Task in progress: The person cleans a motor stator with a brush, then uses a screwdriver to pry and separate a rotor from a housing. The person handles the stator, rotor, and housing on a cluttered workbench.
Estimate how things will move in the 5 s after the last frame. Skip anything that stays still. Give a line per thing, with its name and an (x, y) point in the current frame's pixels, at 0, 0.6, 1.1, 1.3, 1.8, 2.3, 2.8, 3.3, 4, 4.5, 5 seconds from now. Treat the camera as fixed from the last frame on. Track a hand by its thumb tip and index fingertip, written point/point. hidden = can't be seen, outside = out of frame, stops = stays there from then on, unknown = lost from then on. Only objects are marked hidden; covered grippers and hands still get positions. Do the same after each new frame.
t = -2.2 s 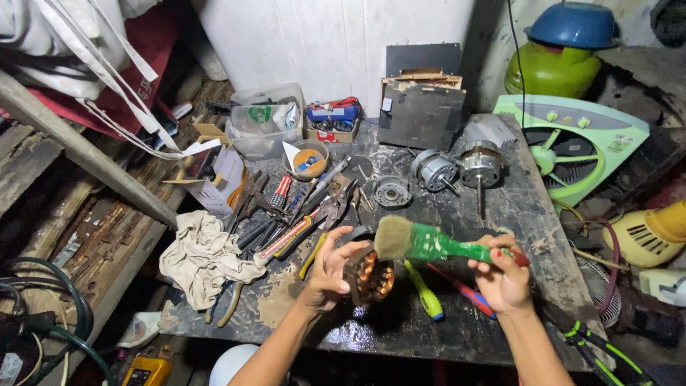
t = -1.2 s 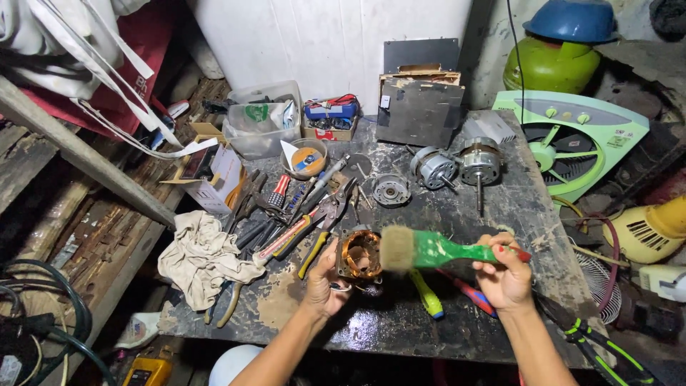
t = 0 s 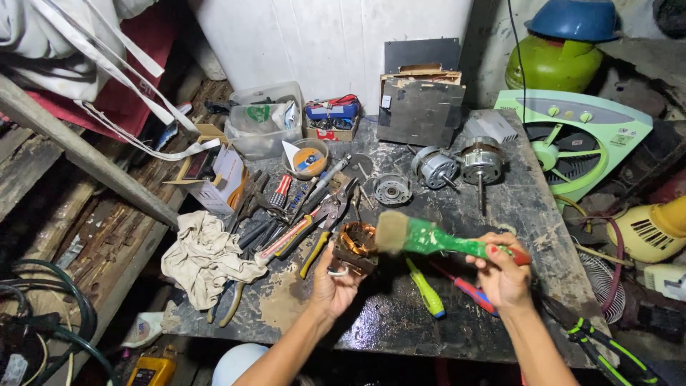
green paintbrush: (445, 242) (440, 250) (451, 240) (449, 239) (441, 241) (444, 252) (446, 247) (453, 239) (462, 238) (447, 246) (455, 232)
copper-wound motor stator: (357, 247) (353, 246) (359, 249) (361, 247) (367, 253) (356, 241) (357, 243) (357, 251) (369, 271) (370, 276) (341, 235)
left hand: (336, 245)/(354, 243) (334, 246)/(352, 242) (336, 249)/(352, 239) (338, 252)/(346, 225) (359, 264)/(341, 231) (345, 250)/(334, 231) (335, 245)/(342, 230) (332, 251)/(346, 230) (348, 285)/(347, 228) (347, 290)/(346, 230) (317, 241)/(325, 224)
right hand: (488, 253)/(492, 245) (484, 260)/(485, 251) (497, 256)/(502, 246) (492, 251)/(495, 242) (487, 262)/(491, 250) (489, 265)/(489, 255) (494, 261)/(498, 252) (497, 252)/(500, 242) (514, 254)/(517, 243) (496, 257)/(499, 250) (506, 235)/(502, 233)

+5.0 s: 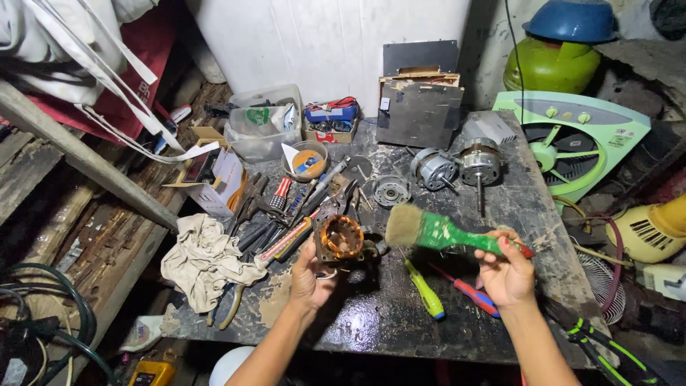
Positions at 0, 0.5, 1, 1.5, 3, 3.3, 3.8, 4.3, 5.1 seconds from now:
green paintbrush: (453, 235) (490, 211) (533, 225) (527, 230) (487, 220) (486, 224) (479, 221) stops
copper-wound motor stator: (340, 238) (384, 238) (405, 225) (405, 219) (408, 232) (408, 232) (408, 232) (410, 218) (411, 230)
red and blue screwdriver: (473, 294) (473, 294) (473, 294) (473, 294) (473, 294) (473, 294) (447, 275) (464, 282) (490, 264)
left hand: (316, 244)/(324, 227) (394, 255)/(369, 196) (413, 221)/(412, 185) (398, 214)/(403, 178) (355, 237)/(355, 231) (348, 236)/(348, 230) (357, 239)/(358, 229) (400, 216)/(397, 207) (400, 234)/(398, 219)
right hand: (504, 238)/(500, 236) (545, 238)/(534, 234) (605, 264)/(592, 262) (601, 264)/(586, 265) (522, 219)/(544, 215) (515, 228)/(534, 225) (457, 280)/(465, 268) (476, 291)/(482, 282) (481, 265)/(489, 250)

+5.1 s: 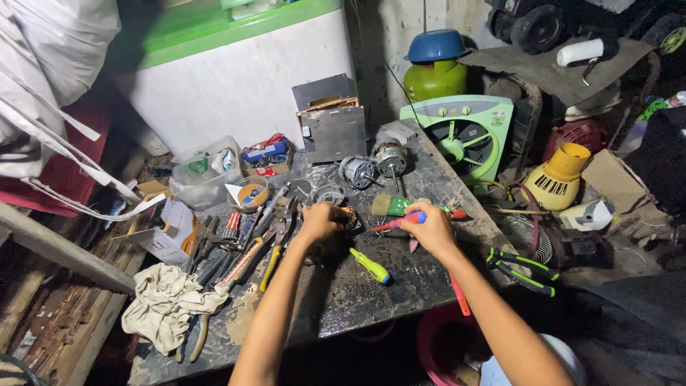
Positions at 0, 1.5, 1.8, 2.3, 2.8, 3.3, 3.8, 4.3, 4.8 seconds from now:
copper-wound motor stator: (348, 220) (350, 218) (349, 216) (341, 212) (334, 200) (336, 201) (351, 210) (353, 217) (341, 223)
red and blue screwdriver: (405, 221) (391, 202) (394, 205) (399, 203) (406, 197) (403, 198) (416, 194) (393, 230) (393, 267)
left hand: (343, 228)/(339, 217) (352, 227)/(350, 217) (353, 232)/(350, 220) (334, 214)/(329, 211) (321, 197)/(327, 193) (320, 199)/(326, 193) (343, 211)/(345, 205) (344, 219)/(346, 216) (325, 222)/(325, 207)
right hand: (402, 226)/(406, 214) (389, 203)/(396, 194) (396, 203)/(401, 195) (403, 196)/(408, 192) (416, 191)/(416, 189) (416, 190)/(415, 187) (438, 187)/(437, 189) (400, 242)/(400, 229) (423, 232)/(426, 228)

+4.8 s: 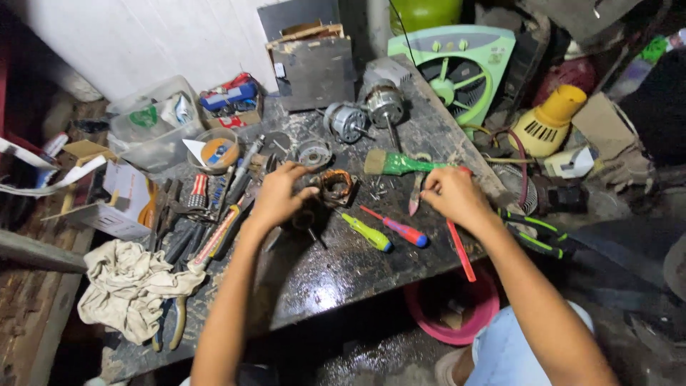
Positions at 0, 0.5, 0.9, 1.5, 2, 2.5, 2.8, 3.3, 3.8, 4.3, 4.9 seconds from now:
left hand: (313, 192)/(312, 173) (279, 229)/(270, 212) (282, 223)/(273, 214) (294, 219)/(274, 206) (293, 224)/(274, 209) (291, 230)/(275, 209) (293, 237)/(273, 214) (284, 241)/(267, 225) stops
right hand: (427, 197)/(430, 191) (436, 206)/(457, 199) (446, 209)/(459, 204) (455, 213)/(466, 210) (443, 216)/(440, 200) (428, 212)/(432, 210) (419, 207)/(420, 202) (360, 142)/(366, 138) (369, 137)/(370, 138) (329, 156)/(329, 166) (315, 154)/(309, 151)

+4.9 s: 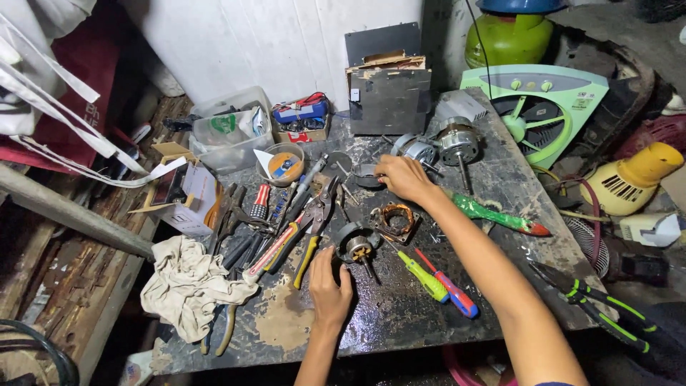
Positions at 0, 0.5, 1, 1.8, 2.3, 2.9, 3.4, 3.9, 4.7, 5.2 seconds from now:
round metal motor end cap: (370, 176) (372, 172) (375, 179) (384, 180) stops
left hand: (341, 267)/(333, 245) (340, 267)/(334, 246) (340, 266)/(333, 246) (341, 266)/(331, 245) (341, 265)/(331, 245) (340, 264)/(332, 245) (339, 265)/(331, 244) (340, 265)/(333, 245) (347, 248)/(340, 227) (370, 226)/(366, 217)
right hand: (384, 179)/(378, 175) (384, 168)/(379, 171) (389, 184)/(389, 183) (356, 188)/(355, 192) (359, 197)/(366, 197) (346, 183)/(324, 175) (314, 175)/(316, 178) (333, 188)/(340, 186) (427, 219)/(422, 211) (521, 269)/(520, 271)

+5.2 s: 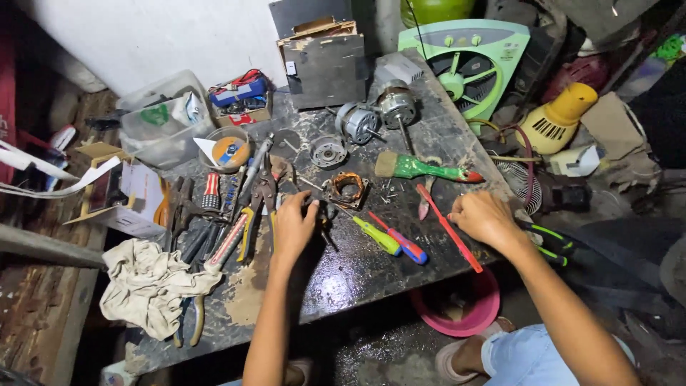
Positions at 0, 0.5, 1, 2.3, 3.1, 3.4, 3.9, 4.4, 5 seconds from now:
rotor with shaft in metal housing: (320, 212) (320, 212) (320, 212) (321, 227) (320, 227) (325, 229) (333, 232) stops
yellow-green screwdriver: (377, 236) (377, 236) (377, 236) (394, 228) (412, 208) (415, 209) (411, 199) (397, 207) (406, 201)
left hand: (315, 203)/(310, 194) (311, 205)/(304, 199) (328, 193)/(323, 184) (305, 200)/(307, 208) (303, 207)/(307, 214) (313, 220)/(313, 211) (323, 224)/(320, 212) (342, 242)/(326, 222) (350, 254)/(326, 217)
right hand: (455, 216)/(456, 218) (396, 244)/(405, 237) (441, 200)/(447, 200) (413, 231)/(417, 230) (437, 196)/(425, 198) (435, 197)/(423, 195) (430, 192)/(418, 181) (411, 201)/(404, 192) (420, 194)/(413, 186)

